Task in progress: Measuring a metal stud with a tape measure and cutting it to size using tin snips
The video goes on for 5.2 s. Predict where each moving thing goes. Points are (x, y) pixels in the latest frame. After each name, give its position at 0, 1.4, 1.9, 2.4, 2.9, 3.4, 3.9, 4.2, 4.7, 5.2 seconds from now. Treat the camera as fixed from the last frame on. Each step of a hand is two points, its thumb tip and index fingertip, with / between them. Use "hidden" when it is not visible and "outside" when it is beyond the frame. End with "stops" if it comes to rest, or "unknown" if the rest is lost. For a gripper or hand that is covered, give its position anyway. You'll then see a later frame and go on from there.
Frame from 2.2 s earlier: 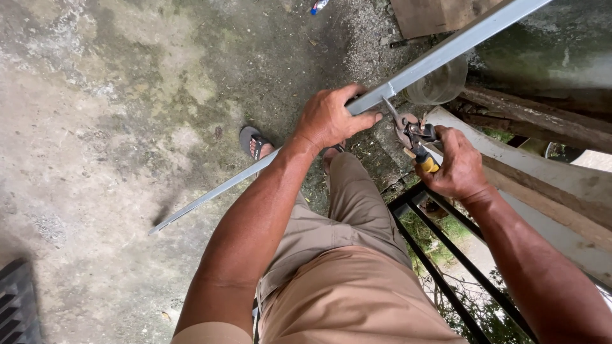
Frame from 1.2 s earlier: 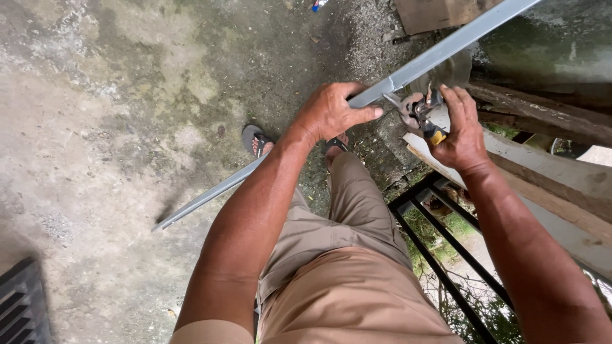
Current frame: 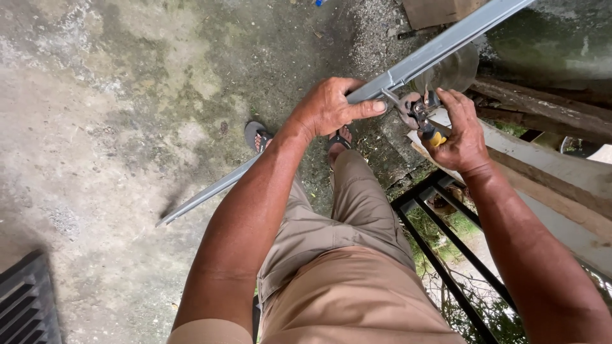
tin snips with yellow and black handles: (419, 115) (420, 116) (421, 115) (412, 130) (416, 122) (422, 113) (424, 110) (425, 108) (424, 121) (435, 113)
right hand: (419, 132)/(439, 91) (421, 133)/(441, 97) (427, 126)/(442, 99) (410, 146)/(424, 118) (420, 136)/(436, 106) (428, 130)/(446, 85) (440, 125)/(448, 86) (442, 124)/(448, 85) (437, 141)/(442, 113) (461, 133)/(477, 114)

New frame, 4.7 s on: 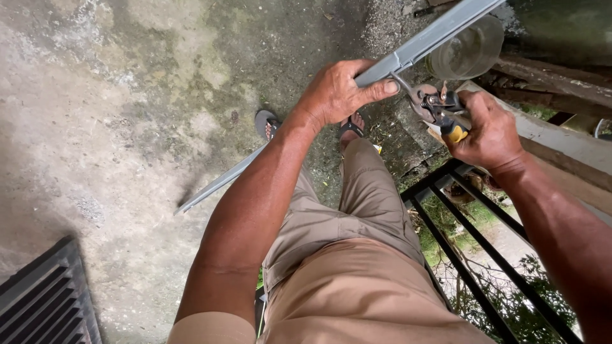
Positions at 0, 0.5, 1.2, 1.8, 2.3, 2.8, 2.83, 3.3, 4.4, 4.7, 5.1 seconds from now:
long gray metal stud: (369, 75) (367, 74) (371, 75) (374, 84) (375, 81) (385, 79) (386, 79) (395, 70) (393, 62) stops
tin snips with yellow and black handles: (436, 108) (449, 98) (433, 134) (428, 139) (425, 155) (474, 136) (474, 135) (491, 109) (484, 102) (473, 95) (471, 91)
left hand: (392, 88)/(390, 70) (389, 93)/(385, 71) (389, 94)/(386, 81) (391, 86)/(380, 87) (390, 86)/(379, 84) (400, 87)/(391, 71) (401, 87)/(392, 70) (427, 79)/(389, 44) (427, 70)/(391, 40) (424, 66)/(390, 34) (424, 65)/(389, 34)
right hand: (451, 128)/(457, 98) (477, 120)/(496, 99) (431, 170)/(460, 119) (418, 176)/(458, 136) (408, 194)/(452, 154) (453, 183)/(484, 131) (458, 180)/(489, 128) (479, 157)/(507, 104) (471, 150)/(500, 94) (468, 143)/(495, 82) (465, 138)/(491, 78)

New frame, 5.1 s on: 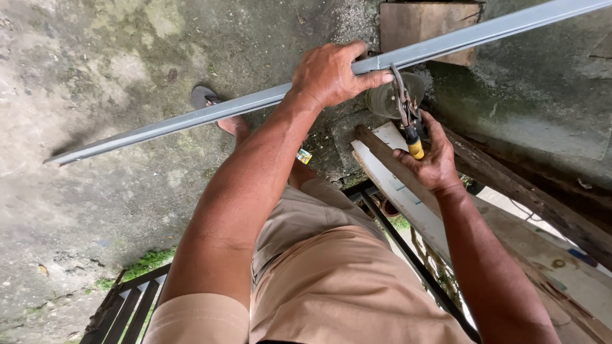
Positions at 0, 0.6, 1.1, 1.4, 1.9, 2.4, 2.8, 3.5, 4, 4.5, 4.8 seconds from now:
long gray metal stud: (362, 67) (361, 63) (362, 61) (364, 61) (368, 65) (356, 64) (352, 74) (343, 66) stops
tin snips with yellow and black handles: (408, 116) (411, 107) (417, 107) (414, 118) (404, 144) (392, 157) (366, 148) (355, 134) (359, 132) (356, 132) (353, 134)
left hand: (389, 78)/(364, 45) (389, 76)/(360, 55) (384, 75)/(360, 71) (381, 68)/(361, 61) (384, 74)/(365, 56) (358, 83)/(359, 70) (360, 81)/(357, 64) (347, 74)/(346, 63) (348, 75)/(345, 67) stops
right hand: (395, 151)/(423, 111) (406, 134)/(426, 101) (417, 137)/(435, 114) (415, 159)/(437, 139) (395, 189)/(412, 157) (376, 197)/(398, 167) (347, 182)/(374, 157) (331, 177)/(371, 160) (337, 168)/(379, 158) (336, 173)/(375, 156) (334, 167)/(371, 156)

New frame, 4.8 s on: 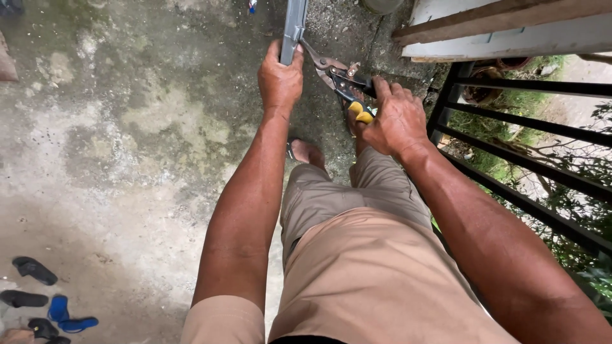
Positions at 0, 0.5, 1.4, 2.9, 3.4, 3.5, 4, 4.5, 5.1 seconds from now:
right hand: (354, 119)/(377, 77) (355, 123)/(376, 74) (350, 120)/(368, 68) (357, 88)/(357, 72) (350, 120)/(355, 73) (352, 123)/(358, 75) (347, 118)/(358, 69) stops

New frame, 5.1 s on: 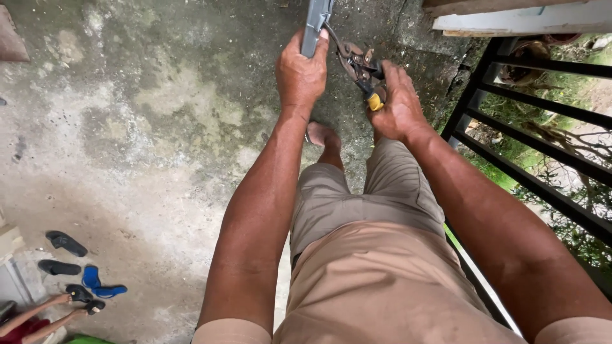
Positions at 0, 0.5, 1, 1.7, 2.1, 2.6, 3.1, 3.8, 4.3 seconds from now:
right hand: (373, 110)/(386, 59) (367, 109)/(378, 62) (371, 102)/(385, 79) (366, 107)/(386, 45) (372, 95)/(376, 57) (367, 85)/(374, 52) (361, 84)/(374, 41) (361, 102)/(375, 50) (356, 101)/(369, 55)

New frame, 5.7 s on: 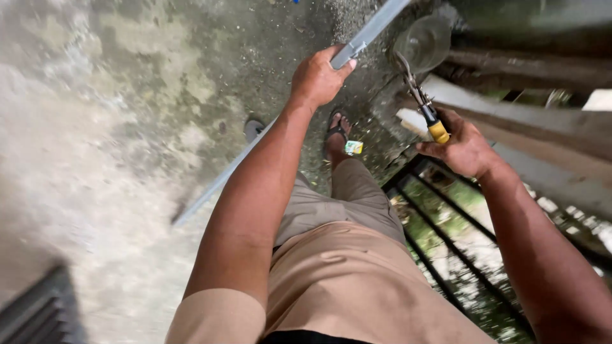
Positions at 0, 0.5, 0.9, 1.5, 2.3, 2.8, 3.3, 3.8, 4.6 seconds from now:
long gray metal stud: (341, 58) (344, 48) (339, 48) (336, 50) (331, 53) (326, 48) (325, 47) (331, 39) (334, 56)
tin snips with yellow and black handles: (422, 100) (426, 79) (405, 86) (396, 92) (382, 98) (400, 110) (417, 103) (418, 64) (435, 40)
left hand: (353, 60)/(350, 54) (356, 54)/(351, 52) (354, 56)/(346, 55) (351, 58)/(346, 53) (350, 60)/(346, 54) (342, 55)/(337, 48) (343, 51)/(334, 42) (348, 49)/(337, 39) (368, 85)/(365, 74)
right hand: (417, 146)/(426, 112) (446, 122)/(444, 71) (410, 129)/(411, 95) (397, 131)/(405, 95) (393, 134)/(395, 124) (418, 130)/(421, 102) (430, 144)/(429, 108) (440, 110)/(431, 75) (449, 86)/(445, 39)

